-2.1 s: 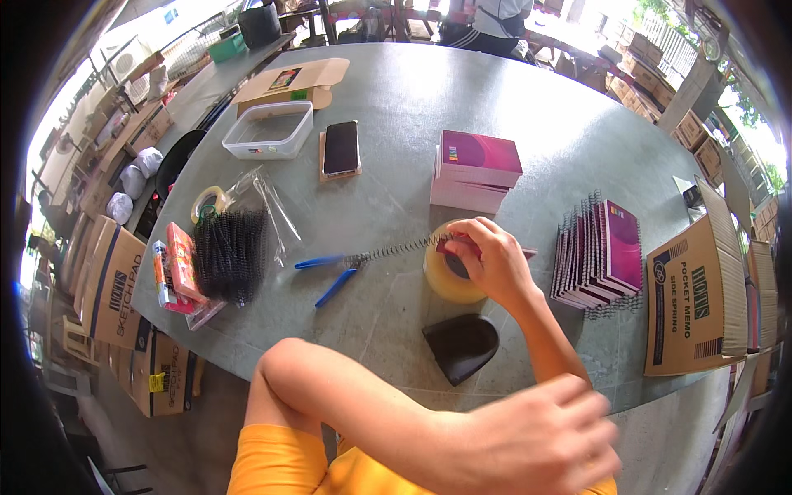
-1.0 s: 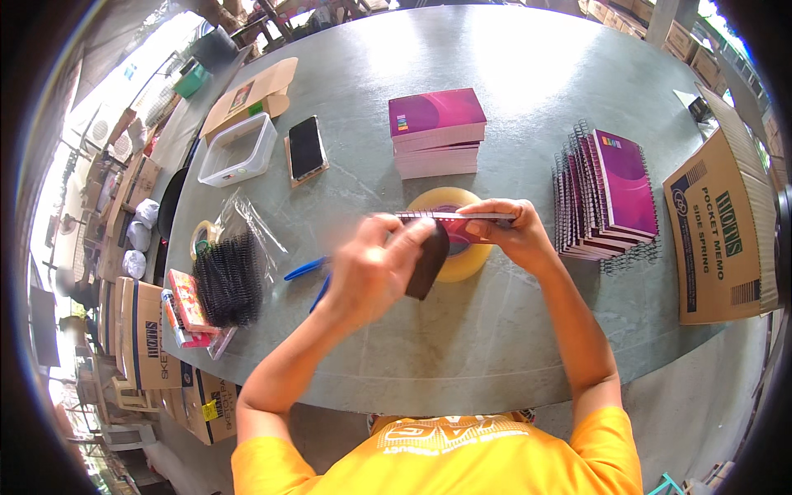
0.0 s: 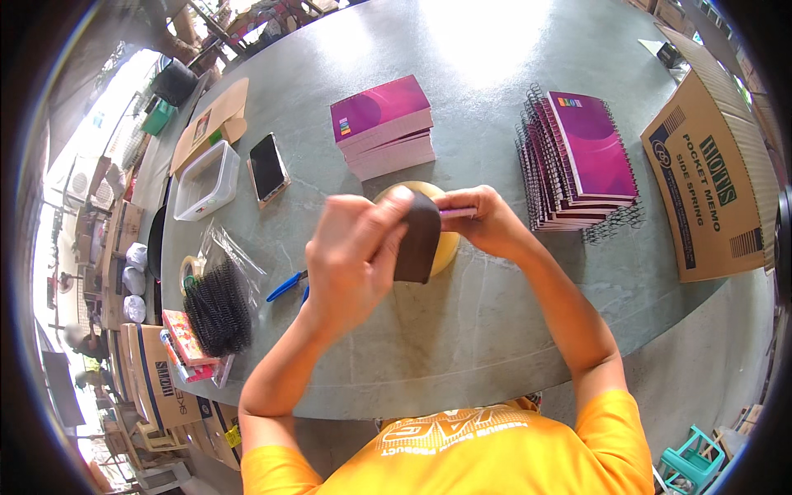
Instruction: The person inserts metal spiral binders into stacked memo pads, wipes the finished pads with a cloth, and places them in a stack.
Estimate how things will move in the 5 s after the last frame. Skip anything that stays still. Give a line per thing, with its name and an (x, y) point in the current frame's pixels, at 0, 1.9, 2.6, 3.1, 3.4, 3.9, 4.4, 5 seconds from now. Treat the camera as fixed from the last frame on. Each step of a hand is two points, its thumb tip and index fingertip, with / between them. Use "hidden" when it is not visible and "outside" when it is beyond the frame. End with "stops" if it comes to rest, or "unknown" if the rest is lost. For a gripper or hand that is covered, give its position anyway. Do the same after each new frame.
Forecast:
black curved rubber pad: (417, 238) (451, 324) stops
purple memo pad: (453, 214) (458, 223) (595, 142) stops
purple memo pad: (379, 108) (379, 108) (379, 108) (387, 103) (387, 105) (440, 193) (409, 193) (392, 219)
black spiral coil: hidden (439, 221) (568, 145) (568, 145) (568, 145) hidden hidden hidden
left hand: (396, 231)/(401, 197) (460, 229)/(463, 186) (441, 236)/(433, 212) (370, 124)/(360, 104) (365, 135)/(366, 121) (385, 253)/(391, 235) (252, 264)/(239, 267) (272, 248)/(258, 230)
right hand: (435, 229)/(417, 212) (473, 232)/(456, 213) (625, 169)/(626, 131) outside unknown

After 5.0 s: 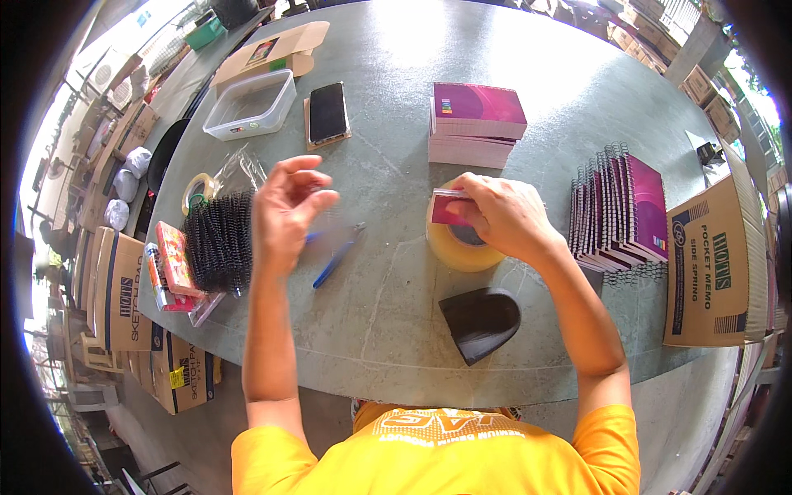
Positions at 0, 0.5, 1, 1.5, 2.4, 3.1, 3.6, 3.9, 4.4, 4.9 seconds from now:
black curved rubber pad: (480, 323) (480, 323) (480, 323) (480, 323) (492, 335) (381, 190) (369, 172) (410, 215) (454, 226) (457, 290)
purple memo pad: (453, 208) (452, 213) (451, 215) (447, 214) (449, 207) (491, 210) (498, 209) (500, 217) (508, 218) (484, 214)
black spiral coil: hidden (390, 206) (412, 206) (417, 202) (386, 202) (432, 202) (429, 193) (445, 210) (426, 205) (406, 201)
left hand: (326, 192)/(317, 169) (394, 212)/(387, 194) (409, 206)/(410, 191) (416, 208)/(414, 200) (477, 321)/(489, 285) (385, 203)/(386, 158) (373, 179)/(347, 128) (406, 220)/(416, 192) (436, 216)/(445, 186) (461, 267)/(476, 239)
right hand: (463, 205)/(463, 198) (450, 211)/(448, 205) (447, 216)/(446, 207) (449, 217)/(443, 202) (446, 203)/(447, 190) (497, 217)/(493, 204) (492, 223)/(489, 207) (489, 228)/(482, 217) (491, 227)/(482, 217) (497, 228)/(492, 208)

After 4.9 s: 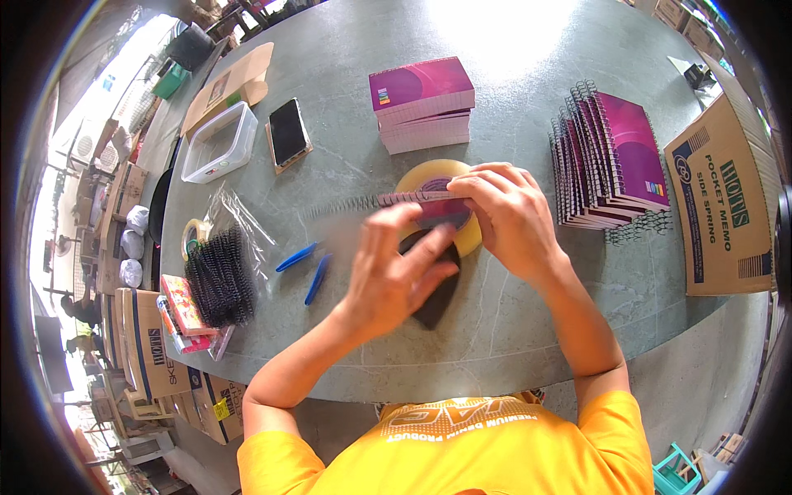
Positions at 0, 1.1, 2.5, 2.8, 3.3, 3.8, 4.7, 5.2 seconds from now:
black curved rubber pad: (436, 282) (405, 281) (409, 289) (406, 243) (433, 237) (447, 216) (474, 307) (461, 308)
purple memo pad: (431, 203) (426, 208) (417, 197) (440, 190) (454, 192) (476, 191) (436, 192) (468, 197)
black spiral coil: (365, 203) (397, 202) (350, 203) (357, 183) (343, 205) (368, 195) (416, 178) (461, 190)
left hand: (437, 258)/(441, 226) (383, 215)/(381, 196) (398, 277)/(391, 241) (377, 232)/(386, 193) (403, 198)/(415, 174) (427, 203)/(441, 174) (470, 288)/(478, 261) (463, 197)/(462, 179)
right hand: (469, 207)/(457, 188) (434, 204)/(429, 188) (424, 186)/(425, 179) (461, 186)/(461, 171) (469, 196)/(461, 185) (464, 203)/(450, 184) (464, 203)/(448, 181) (472, 208)/(464, 196)

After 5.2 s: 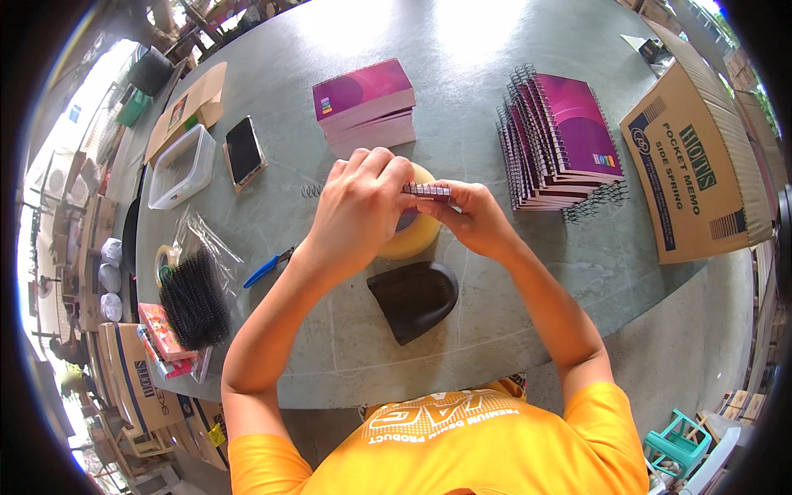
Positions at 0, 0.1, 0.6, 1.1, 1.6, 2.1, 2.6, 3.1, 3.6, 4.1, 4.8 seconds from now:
purple memo pad: (415, 196) (422, 191) (358, 196) (353, 198) (424, 161) (576, 122) (587, 121) stops
purple memo pad: (361, 89) (361, 89) (361, 89) (361, 89) (361, 89) (361, 89) (361, 89) (361, 89) (351, 98) (381, 196) (366, 213)
black spiral coil: (406, 189) (332, 187) (345, 188) (342, 190) (461, 159) (603, 116) (608, 118) (608, 118) (608, 118) (608, 118) hidden
left hand: (408, 196)/(405, 178) (423, 196)/(421, 178) (439, 206)/(449, 189) (433, 206)/(445, 196) (439, 236)/(440, 207) (420, 245)/(420, 225) (416, 240)/(411, 218) (449, 252)/(440, 247) (375, 202)/(359, 189) (388, 213)/(383, 198) (231, 284)/(220, 291)
right hand: (420, 206)/(412, 196) (422, 205)/(415, 199) (428, 210)/(422, 202) (432, 213)/(426, 206) (447, 182)/(433, 173) (601, 119)/(598, 99) (500, 147)/(499, 96) (355, 134)/(338, 104) (376, 107)/(360, 99) (416, 187)/(414, 163) (380, 201)/(369, 188)

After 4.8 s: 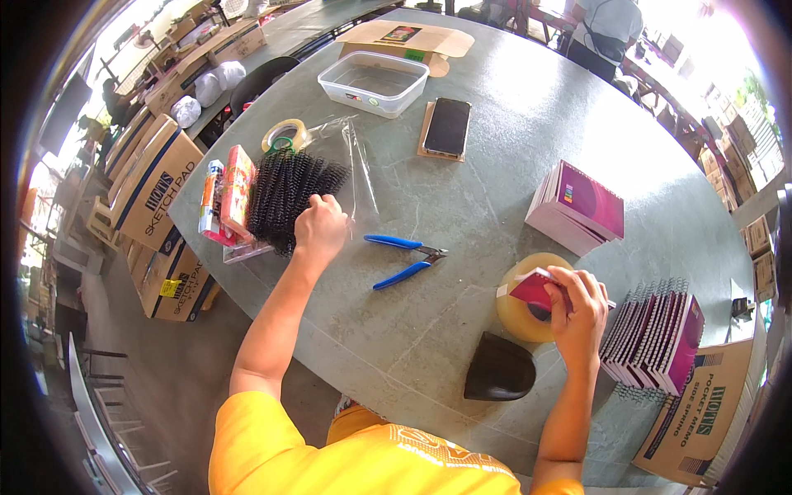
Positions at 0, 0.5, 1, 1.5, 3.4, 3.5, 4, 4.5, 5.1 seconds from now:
black curved rubber pad: (499, 369) (499, 369) (499, 369) (499, 369) (499, 369) (499, 369) (499, 369) (503, 382) (519, 323)
purple memo pad: (536, 288) (537, 294) (537, 297) (540, 296) (540, 279) (541, 277) (550, 280) (561, 288) (555, 289)
black spiral coil: hidden hidden (467, 274) (615, 482) (524, 261) (516, 259) (523, 265) (507, 251) (517, 260)
left hand: (338, 214)/(321, 209) (321, 201)/(310, 199) (484, 290)/(480, 273) outside (516, 269)/(519, 257) (508, 267)/(512, 249) (511, 271)/(510, 257) (505, 370)/(514, 338) (500, 290)/(530, 275)
right hand: (551, 289)/(553, 274) (548, 296)/(550, 287) (542, 301)/(545, 290) (546, 299)/(548, 289) (538, 278)/(540, 267) (536, 278)/(538, 267) (527, 273)/(544, 264) (571, 298)/(584, 286) (556, 297)/(559, 284)

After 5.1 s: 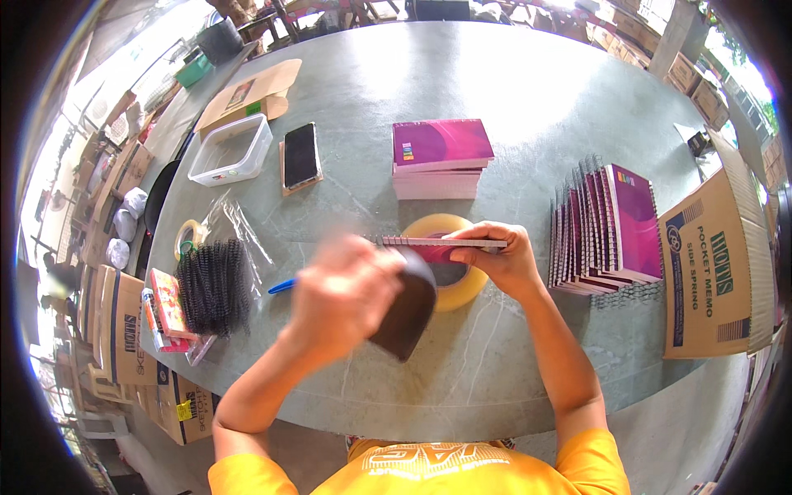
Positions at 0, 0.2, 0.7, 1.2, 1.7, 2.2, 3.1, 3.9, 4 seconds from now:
black curved rubber pad: (403, 303) (405, 246) (361, 246) (392, 254) (443, 277) (454, 314) (458, 362) stops
purple memo pad: (439, 247) (451, 241) (448, 252) (459, 255) (478, 265) (444, 257) (457, 254) (464, 257) (463, 259)
black spiral coil: (389, 241) (421, 228) (419, 245) (441, 249) (422, 249) (404, 250) (348, 253) (355, 251) (357, 259)
left hand: (372, 281)/(384, 254) (374, 257)/(372, 235) (348, 243)/(335, 229) (382, 250)/(385, 228) (419, 267)/(428, 246) (451, 310)/(460, 290) (442, 261)/(448, 241) (456, 258)/(451, 244) (459, 257)/(451, 241)
right hand: (451, 253)/(447, 238) (452, 255)/(450, 241) (452, 261)/(446, 243) (454, 265)/(447, 247) (460, 272)/(445, 251) (457, 268)/(443, 246) (470, 258)/(463, 245) stops

